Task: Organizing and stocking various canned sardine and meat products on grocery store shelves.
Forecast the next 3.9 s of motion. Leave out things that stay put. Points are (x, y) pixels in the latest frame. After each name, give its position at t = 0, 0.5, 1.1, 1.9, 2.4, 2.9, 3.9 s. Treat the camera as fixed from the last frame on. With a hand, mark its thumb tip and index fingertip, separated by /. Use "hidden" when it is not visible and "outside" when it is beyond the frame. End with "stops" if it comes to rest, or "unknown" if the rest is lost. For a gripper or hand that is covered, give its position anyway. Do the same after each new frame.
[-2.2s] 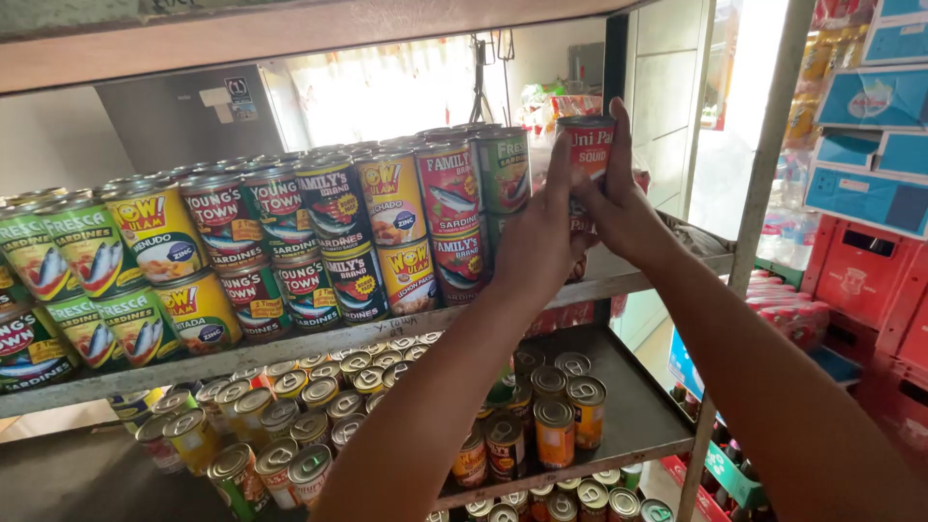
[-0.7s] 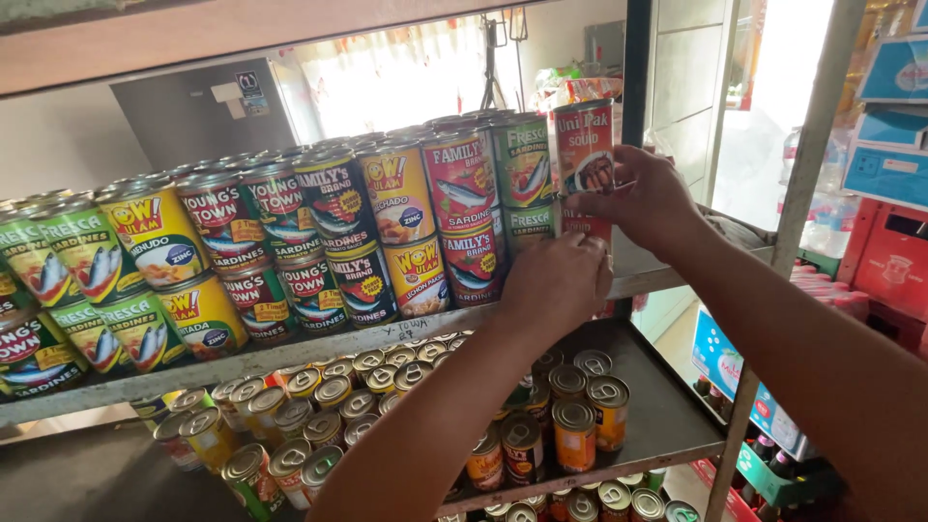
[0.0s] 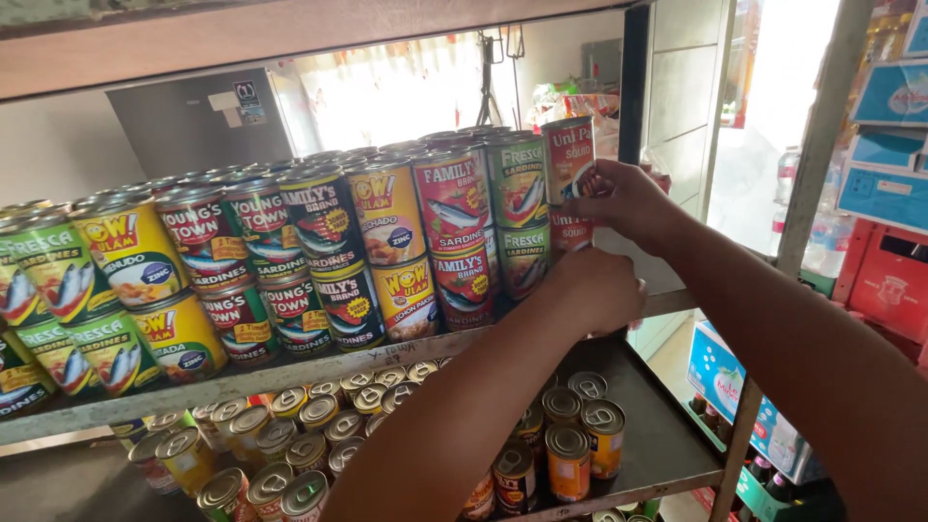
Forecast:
stack of red Uni-Pak squid cans: (571, 186) (559, 176) (555, 175) (519, 249) stops
yellow and red 555 sardines can: hidden hidden hidden hidden (376, 433) (376, 433) (349, 448)
left hand: (641, 298)/(624, 323) (629, 289)/(616, 247) (620, 272)/(617, 264) (417, 382)/(419, 365) (318, 510)/(320, 501) outside/(347, 492) outside/(322, 499)
right hand: (567, 210)/(568, 191) (551, 201)/(561, 184) (549, 196)/(553, 171) (560, 272)/(560, 258) (380, 520)/(369, 508) outside (356, 474)/(354, 440)

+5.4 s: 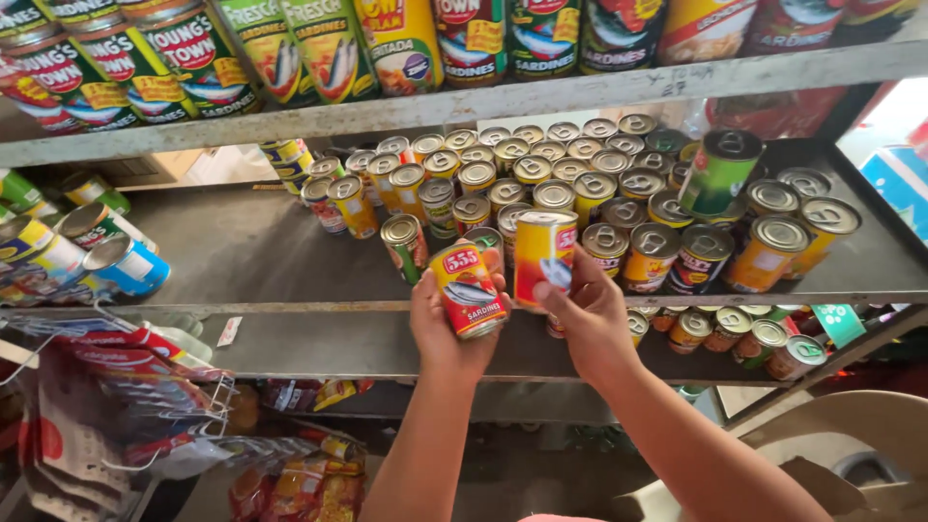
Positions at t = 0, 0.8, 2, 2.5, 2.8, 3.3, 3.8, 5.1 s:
yellow and red 555 sardines can: (544, 258) (850, 122) outside outside outside outside hidden hidden
yellow and red 555 sardines can: (468, 290) (645, 223) outside outside outside outside outside outside
white and pink can with green pull tab: (483, 244) (483, 244) (483, 244) (483, 244) (483, 244) (483, 244) (483, 244) (462, 268)
left hand: (429, 276)/(459, 247) (702, 259)/(658, 168) outside outside outside outside (731, 239)/(739, 225) (463, 272)/(449, 264)
right hand: (544, 283)/(555, 237) (826, 181)/(832, 101) outside outside outside outside outside (523, 334)/(524, 304)

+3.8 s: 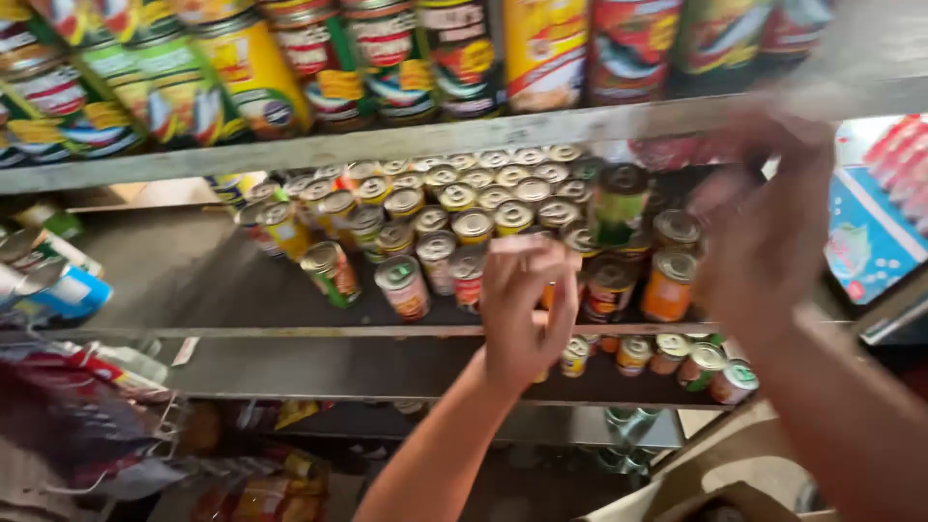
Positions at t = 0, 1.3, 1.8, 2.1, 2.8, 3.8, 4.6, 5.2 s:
black Family's sardines can: (609, 287) (609, 287) (609, 287) (609, 287) (647, 301) (545, 274) outside outside
black Family's sardines can: (498, 278) (498, 278) (498, 278) (498, 278) (521, 303) (517, 338) (915, 100) outside
white and pink can with green pull tab: (403, 286) (374, 284) (403, 278) stops
left hand: (562, 270)/(564, 258) (366, 290)/(351, 282) (402, 299)/(401, 286) (503, 294)/(497, 251) (538, 322)/(507, 295) (538, 346)/(495, 279) (921, 160)/outside outside
right hand: (742, 182)/(743, 125) (426, 350)/(427, 321) (452, 346)/(441, 323) (545, 310)/(570, 291) (623, 314)/(665, 313) (537, 307)/(602, 215) (917, 107)/outside outside

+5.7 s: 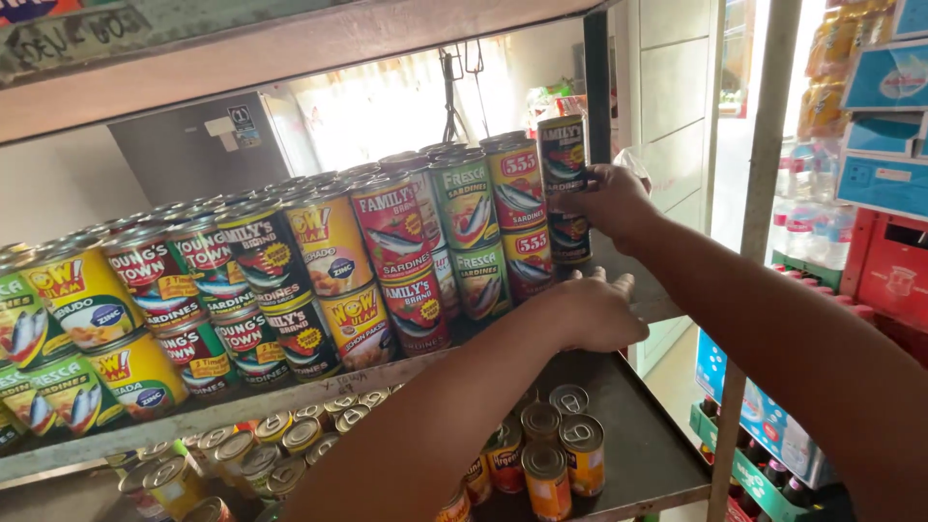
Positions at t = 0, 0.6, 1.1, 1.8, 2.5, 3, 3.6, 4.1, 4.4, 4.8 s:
black Family's sardines can: (563, 154) (548, 161) (551, 181) hidden hidden hidden hidden hidden hidden hidden
black Family's sardines can: (570, 229) (557, 232) (550, 250) hidden hidden hidden hidden hidden hidden hidden
orange-yellow labeled can: (443, 502) (443, 502) (443, 502) (443, 502) (404, 519) (406, 519) (395, 518) stops
red Family's sardines can: (286, 480) (286, 480) (286, 480) (286, 480) (286, 480) (286, 480) (286, 480) (274, 494) (264, 501) outside
left hand: (642, 318)/(621, 270) (644, 352)/(614, 265) (606, 341)/(613, 320) (369, 519)/(363, 486) outside outside outside (264, 521)/(245, 497) (257, 518)/(232, 515) outside
right hand: (555, 199)/(563, 182) (542, 206)/(551, 184) (612, 198)/(644, 156) outside/(446, 469) outside/(413, 493) outside/(413, 501) outside/(406, 493) outside outside outside/(298, 495)

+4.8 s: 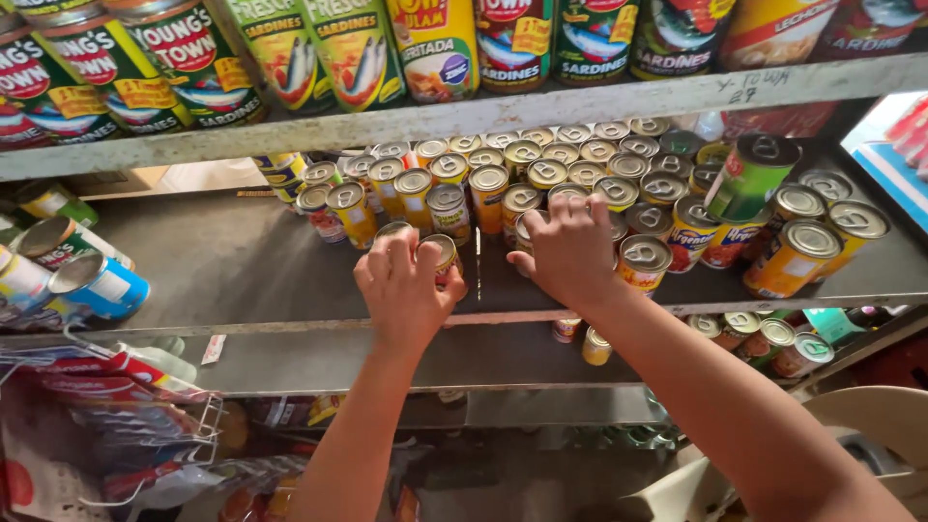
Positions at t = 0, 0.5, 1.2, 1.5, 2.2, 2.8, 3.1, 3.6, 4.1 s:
red Family's sardines can: (439, 258) (431, 260) (420, 262) stops
white Young's Town mackerel can: (531, 235) (525, 259) (539, 267) (540, 273) (533, 234) (524, 225) (557, 205) (606, 221) (927, 117)
white Young's Town mackerel can: (450, 213) (450, 213) (478, 250) (495, 272) (519, 287) (521, 280) (544, 285) (596, 313) (805, 259)
left hand: (448, 270)/(427, 255) (466, 274)/(456, 253) (470, 221)/(469, 223) (491, 288)/(495, 269) (543, 298)/(508, 254) (546, 292)/(507, 246) (569, 302)/(524, 246) (628, 338)/(583, 263) (836, 286)/(771, 169)
right hand: (516, 260)/(537, 228) (534, 276)/(533, 238) (550, 282)/(546, 248) (554, 286)/(553, 249) (542, 251)/(532, 190) (522, 258)/(529, 184) (542, 241)/(556, 158) (606, 295)/(597, 221) (857, 244)/(889, 127)

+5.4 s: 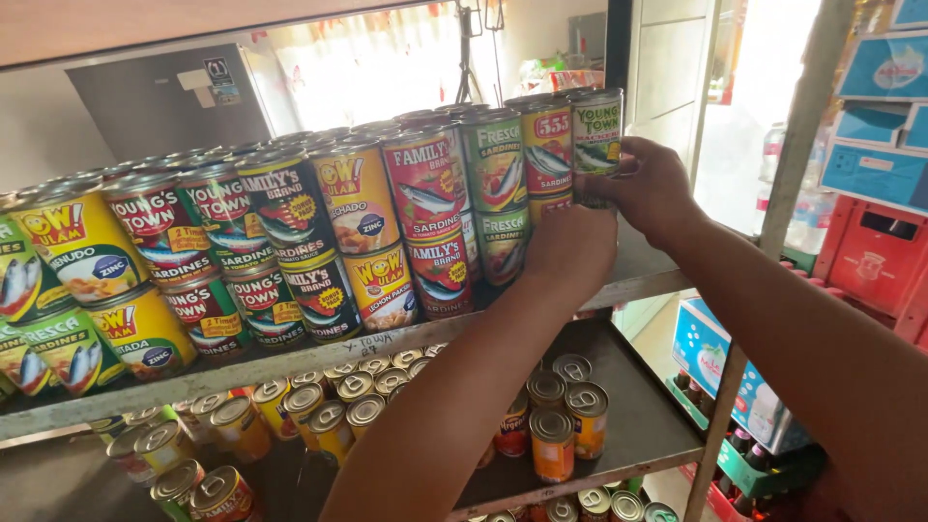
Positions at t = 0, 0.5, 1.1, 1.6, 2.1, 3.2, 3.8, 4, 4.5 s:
orange-yellow labeled can: (359, 511) (359, 511) (359, 511) (359, 511) (359, 511) (399, 495) (304, 499) (307, 502) (341, 494)
orange-yellow labeled can: (302, 452) (302, 452) (302, 452) (302, 452) (288, 469) (336, 513) outside outside outside
white Young's Town mackerel can: (596, 133) (582, 147) hidden hidden hidden hidden hidden hidden hidden
left hand: (597, 231)/(600, 236) (585, 246)/(589, 247) (286, 464)/(287, 448) (310, 489)/(279, 445) (297, 477)/(276, 472) outside/(310, 487) outside/(324, 495) outside/(322, 493) outside/(344, 483)
right hand: (579, 183)/(592, 150) (604, 173)/(644, 150) (312, 478)/(298, 442) outside/(317, 496) outside/(348, 505) (393, 518)/(421, 474) outside/(352, 454) outside/(356, 458) outside/(385, 455)

